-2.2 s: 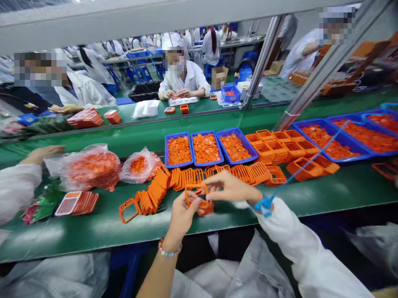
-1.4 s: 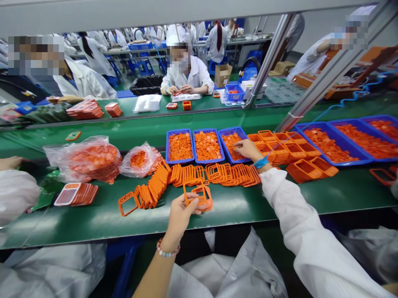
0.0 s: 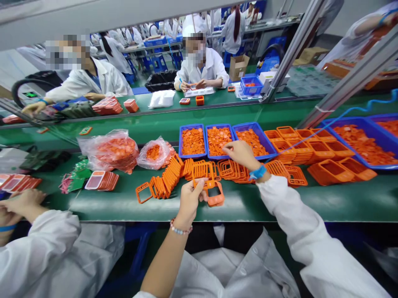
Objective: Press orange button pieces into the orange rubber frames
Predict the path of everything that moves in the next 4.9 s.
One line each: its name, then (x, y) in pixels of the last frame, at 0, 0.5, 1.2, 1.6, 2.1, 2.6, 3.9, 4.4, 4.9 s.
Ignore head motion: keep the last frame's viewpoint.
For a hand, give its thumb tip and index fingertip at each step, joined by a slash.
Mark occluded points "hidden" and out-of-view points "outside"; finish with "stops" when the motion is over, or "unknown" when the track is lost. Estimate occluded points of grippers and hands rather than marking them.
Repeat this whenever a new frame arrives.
orange rubber frame: (203, 175) (201, 176) (203, 157) (205, 161) (232, 166) (236, 173) (223, 168) (225, 173) (225, 171)
left hand: (205, 178)/(208, 180) (203, 178)/(206, 181) (211, 160)/(209, 156) (210, 164)/(211, 163) (201, 150)/(202, 150) (198, 147)/(196, 145) (212, 178)/(218, 175) (218, 191)/(212, 173) (218, 193)/(213, 182)
right hand: (223, 150)/(223, 153) (232, 149)/(229, 150) (210, 162)/(212, 161) (207, 167)/(214, 168) (226, 169)/(226, 170) (232, 179)/(233, 180) (220, 172)/(221, 176) (235, 171)/(219, 180) (237, 169)/(218, 181)

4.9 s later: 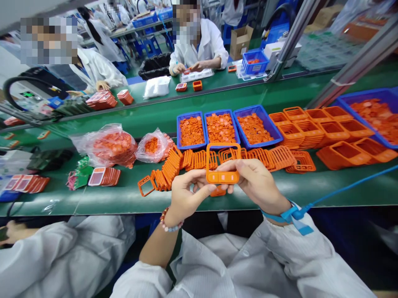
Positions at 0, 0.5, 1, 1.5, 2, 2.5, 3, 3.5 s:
orange rubber frame: (223, 163) (222, 164) (220, 162) (220, 168) (221, 170) (220, 169) (212, 169) (214, 182)
left hand: (216, 186)/(211, 175) (214, 179)/(216, 189) (215, 176)/(216, 187) (208, 184)/(216, 196) (209, 190)/(214, 203) (213, 185)/(214, 195) (208, 178)/(209, 192) (175, 188)/(183, 194)
right hand: (235, 160)/(216, 174) (234, 161)/(217, 174) (220, 176)/(222, 186) (249, 170)/(227, 202) (240, 186)/(227, 209) (218, 185)/(225, 203) (214, 182)/(208, 179) (214, 191)/(214, 193)

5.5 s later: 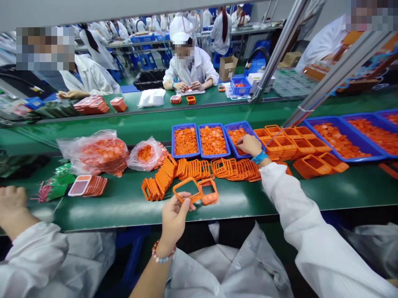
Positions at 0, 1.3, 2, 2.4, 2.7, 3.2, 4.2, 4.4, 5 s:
orange rubber frame: (187, 191) (201, 169) (192, 177) (188, 180) (188, 177) (195, 171) (198, 170) (202, 171) (229, 171)
left hand: (189, 197)/(189, 196) (207, 176)/(207, 176) (203, 186)/(195, 184) (199, 188)/(192, 186) (198, 184)/(191, 182) (201, 176)/(194, 173) (200, 176)/(203, 175) (203, 176)/(207, 177) (186, 146)/(188, 145)
right hand: (238, 146)/(237, 145) (207, 177)/(210, 170) (209, 157)/(208, 159) (219, 150)/(214, 150) (218, 148)/(215, 147) (207, 168)/(210, 164) (201, 185)/(200, 180) (207, 182)/(206, 170) (225, 179)/(229, 179)

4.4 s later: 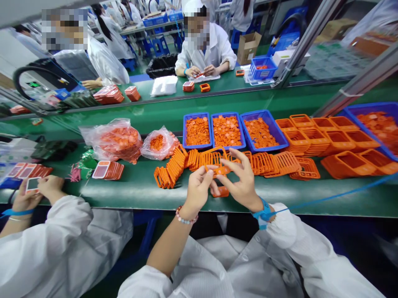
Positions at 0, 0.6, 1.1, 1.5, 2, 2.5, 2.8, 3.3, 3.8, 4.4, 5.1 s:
orange rubber frame: (213, 163) (241, 165) (247, 171) (241, 158) (237, 162) (234, 164) (237, 164) (241, 170) stops
left hand: (215, 169)/(219, 169) (198, 136)/(199, 135) (202, 137)/(200, 136) (226, 169)/(230, 172) (225, 175)/(233, 174) (225, 181)/(227, 171) (229, 183)/(225, 176) (233, 191)/(229, 183) (222, 179)/(232, 188) (223, 183)/(234, 202) (225, 181)/(228, 202)
right hand: (218, 174)/(218, 162) (238, 173)/(242, 173) (242, 176)/(247, 176) (237, 165)/(243, 164) (234, 169)/(245, 169) (235, 173)/(243, 172) (238, 171)/(238, 171) (252, 164)/(227, 166) (247, 171)/(227, 171) (252, 172)/(227, 172) (237, 183)/(231, 178)

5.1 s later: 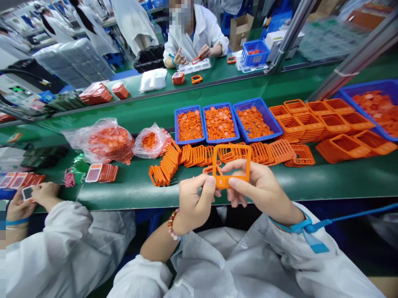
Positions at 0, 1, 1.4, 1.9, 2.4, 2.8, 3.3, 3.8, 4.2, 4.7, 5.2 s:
orange rubber frame: (231, 166) (237, 172) (238, 170) (235, 169) (235, 165) (234, 165) (228, 161) (225, 167) (234, 164) (262, 160) (306, 132)
left hand: (214, 177)/(219, 197) (219, 191)/(221, 213) (216, 187)/(222, 211) (215, 185)/(221, 206) (216, 180)/(222, 202) (215, 177)/(218, 199) (220, 175)/(221, 165) (222, 180)/(216, 180) (226, 177)/(225, 173) (254, 176)/(247, 170) (287, 148)/(280, 140)
right hand: (225, 178)/(221, 173) (239, 183)/(222, 189) (237, 185)/(223, 187) (236, 183)/(222, 184) (233, 178)/(222, 180) (223, 183)/(226, 192) (222, 168)/(222, 176) (221, 176)/(222, 184) (227, 171)/(227, 181) (259, 164)/(251, 176) (301, 137)/(291, 151)

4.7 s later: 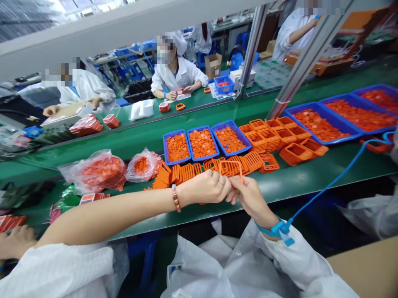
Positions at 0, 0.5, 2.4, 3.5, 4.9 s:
orange rubber frame: (231, 174) (251, 152) (285, 152) (226, 170) (222, 168)
left hand: (226, 187)/(223, 183) (242, 164)/(239, 158) unknown
right hand: (227, 177)/(226, 187) (246, 156)/(246, 165) (281, 156)/(274, 161) (223, 177)/(223, 180) (219, 174)/(220, 178)

